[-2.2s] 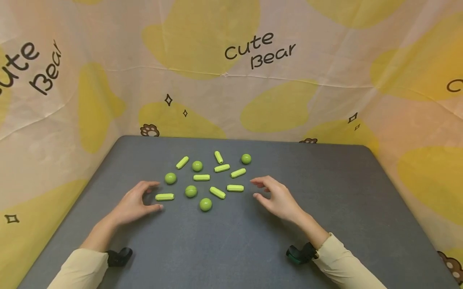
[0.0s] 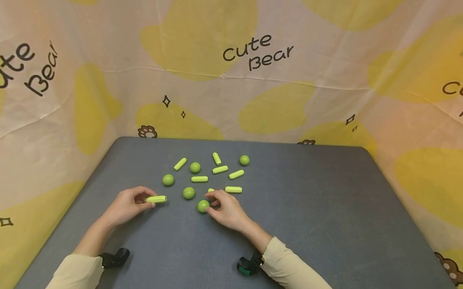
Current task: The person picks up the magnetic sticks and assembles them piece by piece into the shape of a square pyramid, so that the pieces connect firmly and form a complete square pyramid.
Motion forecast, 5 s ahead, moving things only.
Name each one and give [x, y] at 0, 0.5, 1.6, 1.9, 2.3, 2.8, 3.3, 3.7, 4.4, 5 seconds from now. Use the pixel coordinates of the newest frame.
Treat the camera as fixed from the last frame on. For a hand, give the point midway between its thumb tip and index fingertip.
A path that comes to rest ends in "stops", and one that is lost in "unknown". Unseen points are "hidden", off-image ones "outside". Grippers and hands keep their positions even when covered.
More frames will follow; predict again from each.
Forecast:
light green magnetic stick: [156, 199] [157, 199] [167, 198] [177, 198] [193, 201] [216, 206] [230, 202] [238, 201] [243, 202] [242, 204]
green magnetic ball: [203, 206] [204, 206] [209, 202] [219, 200] [233, 197] [244, 199] [252, 202] [257, 200] [258, 201] [257, 204]
left hand: [152, 202] [152, 203] [163, 203] [172, 202] [189, 204] [213, 209] [227, 206] [235, 204] [239, 204] [238, 205]
right hand: [202, 203] [198, 203] [204, 200] [214, 199] [229, 197] [242, 198] [249, 201] [253, 200] stops

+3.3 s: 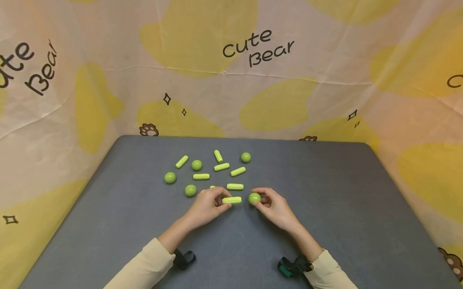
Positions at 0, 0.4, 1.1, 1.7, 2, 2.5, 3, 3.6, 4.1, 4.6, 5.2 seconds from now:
light green magnetic stick: [231, 200] [240, 199] [244, 200] stops
green magnetic ball: [190, 190] [190, 190] [190, 190] [190, 190] [190, 190] [190, 190] [190, 190] [190, 190] [190, 190] [191, 191] [207, 199]
left hand: [229, 203] [236, 201] [240, 201] [239, 203] [240, 204] [235, 200] [215, 190] [190, 186] [189, 189] [190, 190] [206, 200]

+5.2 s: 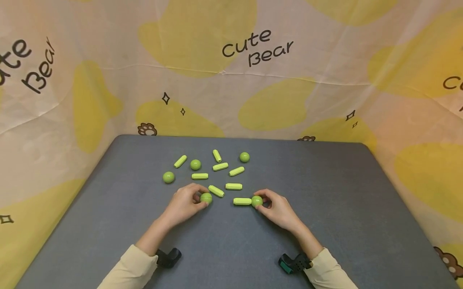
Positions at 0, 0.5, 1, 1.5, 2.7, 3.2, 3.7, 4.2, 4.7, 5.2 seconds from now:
light green magnetic stick: [242, 201] [242, 201] [242, 201] [242, 201] [242, 205] [243, 205] [246, 206] [249, 208] [255, 208] [255, 207]
green magnetic ball: [257, 201] [256, 203] [255, 204] [254, 204] [256, 204] [258, 205] [261, 210] [261, 220] stops
green magnetic ball: [206, 198] [215, 202] [222, 204] [224, 204] [227, 205] [228, 204] [233, 202] [239, 198] [248, 196] [250, 194]
left hand: [205, 199] [215, 203] [221, 204] [224, 205] [227, 205] [228, 205] [232, 202] [237, 198] [246, 194] [245, 193]

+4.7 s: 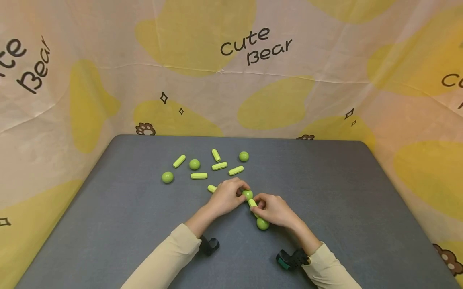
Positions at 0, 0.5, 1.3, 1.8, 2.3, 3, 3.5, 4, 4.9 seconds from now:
light green magnetic stick: [213, 189] [213, 189] [213, 189] [216, 190] [216, 191] [227, 194] [236, 194] stops
left hand: [245, 194] [245, 193] [215, 187] [216, 191] [216, 193] [228, 195] [235, 195] [239, 195] [239, 195]

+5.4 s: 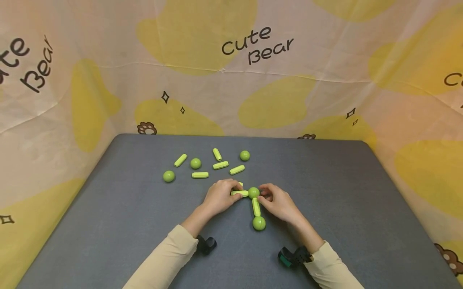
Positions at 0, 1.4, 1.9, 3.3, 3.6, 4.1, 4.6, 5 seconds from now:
green magnetic ball: [169, 176] [169, 176] [169, 176] [169, 177] [174, 177] [191, 180] [211, 185] [219, 190]
left hand: [240, 194] [211, 182] [179, 170] [168, 175] [173, 175] [191, 178] [211, 185] [221, 190]

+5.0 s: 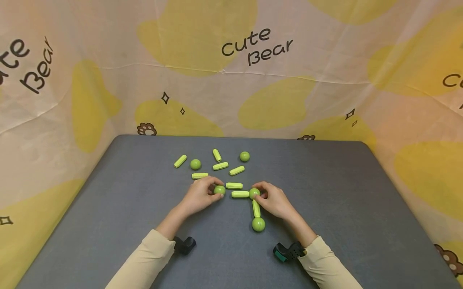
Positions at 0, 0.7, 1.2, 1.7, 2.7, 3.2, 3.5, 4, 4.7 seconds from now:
light green magnetic stick: [256, 208] [256, 208] [256, 208] [261, 212] [272, 217] [263, 217] [261, 217] [252, 219] [247, 217]
green magnetic ball: [258, 225] [258, 225] [258, 224] [263, 228] [268, 233] [251, 227] [248, 226] [237, 222] [232, 217]
green magnetic ball: [255, 193] [255, 194] [255, 194] [259, 196] [276, 203] [274, 207] [273, 211] [267, 217] [263, 217]
light green magnetic stick: [240, 194] [240, 194] [240, 194] [245, 196] [262, 197] [264, 197] [263, 197] [263, 202] [260, 201]
green magnetic ball: [219, 191] [226, 194] [226, 195] [230, 196] [248, 191] [254, 186] [254, 186] [259, 188] [258, 188]
left hand: [220, 191] [227, 195] [227, 195] [232, 197] [241, 210] [250, 223] [249, 224] [237, 221] [231, 213]
right hand: [250, 193] [250, 192] [250, 192] [251, 196] [268, 202] [268, 206] [266, 204] [262, 204] [258, 203]

